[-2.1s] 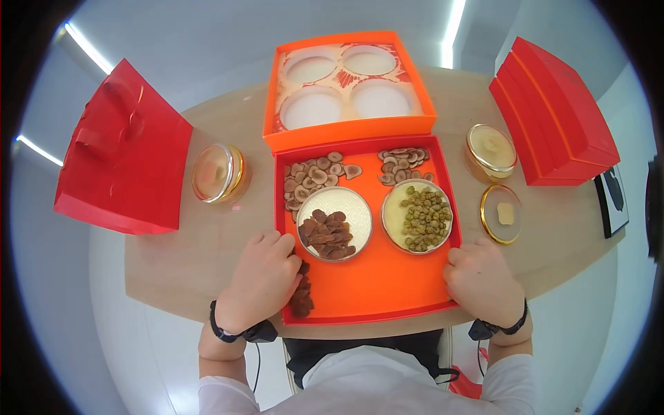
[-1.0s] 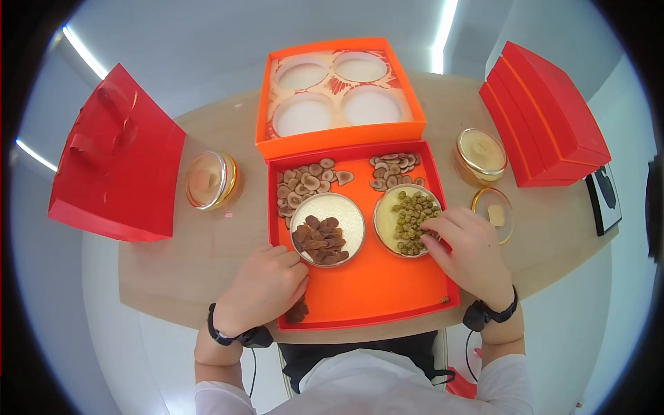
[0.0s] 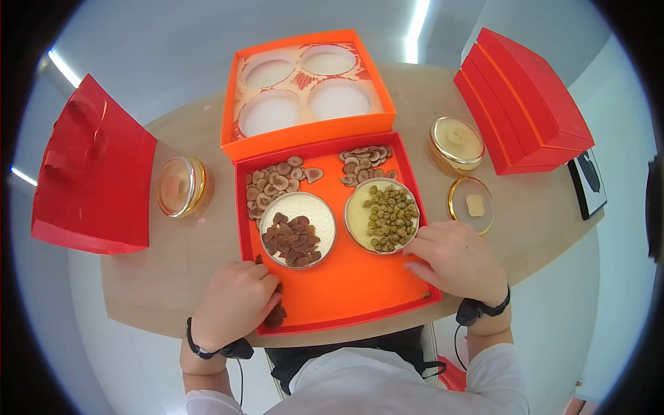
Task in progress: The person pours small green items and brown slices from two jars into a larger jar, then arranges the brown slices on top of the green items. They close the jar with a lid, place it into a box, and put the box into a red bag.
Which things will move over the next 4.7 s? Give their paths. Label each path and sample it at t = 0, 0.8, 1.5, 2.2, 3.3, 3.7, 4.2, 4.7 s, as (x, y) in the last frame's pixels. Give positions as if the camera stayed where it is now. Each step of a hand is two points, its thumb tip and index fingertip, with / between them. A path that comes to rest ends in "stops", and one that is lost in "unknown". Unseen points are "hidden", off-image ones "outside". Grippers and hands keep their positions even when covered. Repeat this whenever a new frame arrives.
small green pellet: (426, 295) hidden hidden (396, 229) hidden hidden hidden hidden
left hand: (274, 298)/(273, 289) (274, 296)/(271, 292) (274, 298)/(275, 293) (273, 300)/(278, 295) (274, 312)/(277, 298) (269, 306)/(274, 296) (278, 304)/(273, 300) (279, 258)/(280, 249)
right hand: (413, 266)/(416, 256) (429, 285)/(433, 282) (429, 278)/(432, 277) (403, 240)/(405, 225) (405, 233)/(408, 224) (401, 236)/(405, 226) (401, 234)/(405, 225) (398, 242)/(398, 233)

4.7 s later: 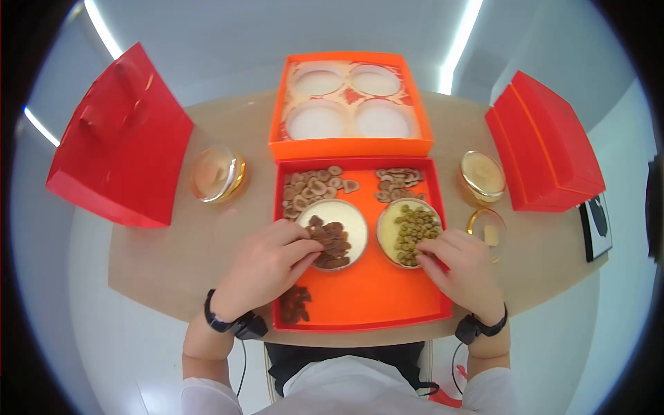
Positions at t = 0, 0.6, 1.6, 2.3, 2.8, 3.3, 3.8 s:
bunch of dark brown slices: (295, 305) (295, 305) (328, 313) stops
left hand: (313, 258)/(315, 249) (287, 278)/(291, 262) (311, 315)/(316, 305) (296, 318)/(296, 310) (319, 276)/(312, 219) (319, 273)/(316, 213) (316, 271)/(305, 212)
right hand: (423, 257)/(425, 249) (423, 257)/(426, 250) (419, 263)/(422, 253) (417, 264)/(424, 259) (415, 267)/(424, 260) (415, 269)/(423, 262) (481, 252)/(497, 222)

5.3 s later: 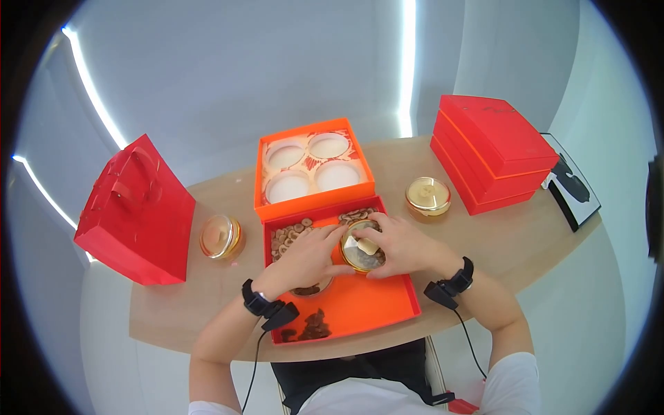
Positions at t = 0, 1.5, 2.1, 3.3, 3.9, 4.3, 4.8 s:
round jar of small green items: (362, 249) (365, 253) (366, 253) (338, 210) (286, 143) (287, 152) (285, 152)
clear lid with gold rim: (363, 245) (367, 250) (367, 249) (338, 201) (285, 136) (286, 146) (284, 146)
left hand: (350, 273)/(345, 227) (356, 280)/(351, 232) (350, 271)/(349, 229) (337, 240)/(331, 190) (294, 157)/(272, 136) (295, 164)/(274, 144) (290, 163)/(272, 149)
right hand: (372, 277)/(357, 234) (375, 285)/(360, 239) (372, 283)/(362, 237) (345, 239)/(338, 181) (345, 222)/(342, 185) (351, 223)/(343, 189) (353, 222)/(343, 188)

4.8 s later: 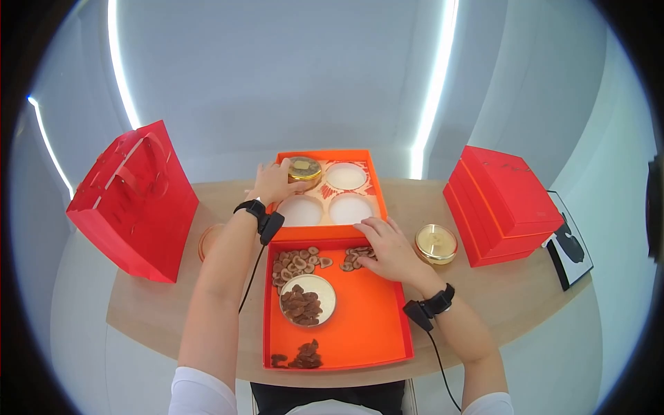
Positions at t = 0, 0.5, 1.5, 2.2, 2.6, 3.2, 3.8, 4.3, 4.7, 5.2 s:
round jar of brown slices: (307, 301) (307, 301) (307, 301) (307, 301) (307, 301) (307, 301) (307, 301) (307, 301) (317, 300) (324, 301)
left hand: (306, 186)/(289, 167) (304, 190)/(287, 166) (303, 189)/(296, 158) (302, 191)/(296, 161) (302, 191)/(295, 158) (302, 190)/(294, 163) (283, 166)/(278, 146) (269, 337)/(273, 326) (277, 358)/(282, 353) (308, 360)/(309, 356)
right hand: (361, 260)/(358, 225) (363, 259)/(358, 225) (363, 259)/(358, 225) (363, 257)/(358, 226) (364, 258)/(358, 226) (363, 258)/(358, 226) (365, 259)/(358, 226) (353, 324)/(337, 303) (364, 325)/(348, 301) (362, 358)/(354, 346)

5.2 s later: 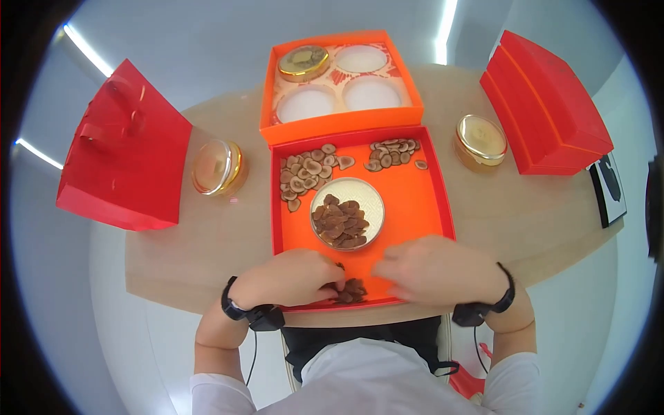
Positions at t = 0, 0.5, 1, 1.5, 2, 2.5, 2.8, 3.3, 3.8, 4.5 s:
left hand: (332, 295)/(333, 289) (336, 259)/(343, 252) (332, 238)/(340, 224) (318, 259)/(326, 248) (332, 286)/(336, 277) (325, 278)/(325, 272) (322, 275)/(321, 268) (330, 247)/(328, 238) (331, 244)/(333, 227) (341, 299)/(348, 293)
right hand: (399, 292)/(389, 275) (374, 299)/(369, 288) (370, 252)/(368, 244) (380, 266)/(369, 254) (384, 294)/(377, 289) (370, 247)/(368, 238) (375, 231)/(374, 224) (372, 248)/(373, 240) (379, 293)/(363, 285) (382, 291)/(383, 285)

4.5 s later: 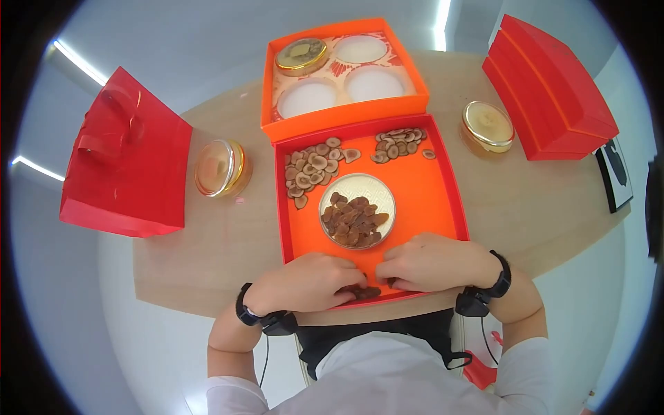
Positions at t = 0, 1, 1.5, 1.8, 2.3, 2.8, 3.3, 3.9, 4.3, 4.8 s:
left hand: (354, 296)/(360, 289) (349, 290)/(348, 287) (349, 288)/(345, 284) (337, 229)/(334, 224) (349, 272)/(353, 261) (351, 296)/(355, 291) (353, 285)/(354, 281) (356, 264)/(357, 257) (339, 233)/(339, 226) (342, 293)/(348, 284)
right hand: (395, 286)/(396, 280) (399, 282)/(403, 268) (397, 283)/(402, 272) (386, 272)/(384, 265) (389, 222)/(386, 212) (389, 289)/(379, 280) (399, 288)/(375, 287) (398, 285)/(390, 283) (378, 262)/(369, 256) (385, 287)/(369, 281)

